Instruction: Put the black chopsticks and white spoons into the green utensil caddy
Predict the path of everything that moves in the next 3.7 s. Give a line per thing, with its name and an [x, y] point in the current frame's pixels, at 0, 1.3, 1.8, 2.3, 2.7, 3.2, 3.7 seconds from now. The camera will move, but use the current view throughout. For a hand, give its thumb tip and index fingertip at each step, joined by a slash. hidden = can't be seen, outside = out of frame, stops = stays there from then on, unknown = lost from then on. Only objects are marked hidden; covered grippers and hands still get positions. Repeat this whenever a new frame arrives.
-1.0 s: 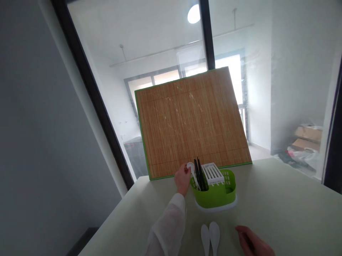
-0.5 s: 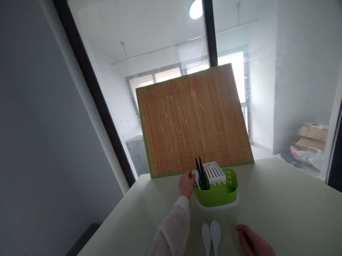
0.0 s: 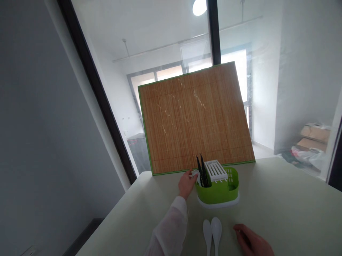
white plastic spoon: [216, 234] [217, 209] [198, 174] [197, 177] hidden hidden hidden
white plastic spoon: [207, 236] [207, 236] [207, 236] [207, 236] [207, 236] [210, 237] [218, 236]
left hand: [196, 174]/[192, 170] [209, 192]/[210, 194] [192, 165]/[192, 167] [193, 175]/[192, 172] [196, 192]/[197, 191] [207, 223]/[208, 227] [212, 221]/[215, 221]
right hand: [238, 233]/[234, 231] [239, 230]/[234, 224] unknown

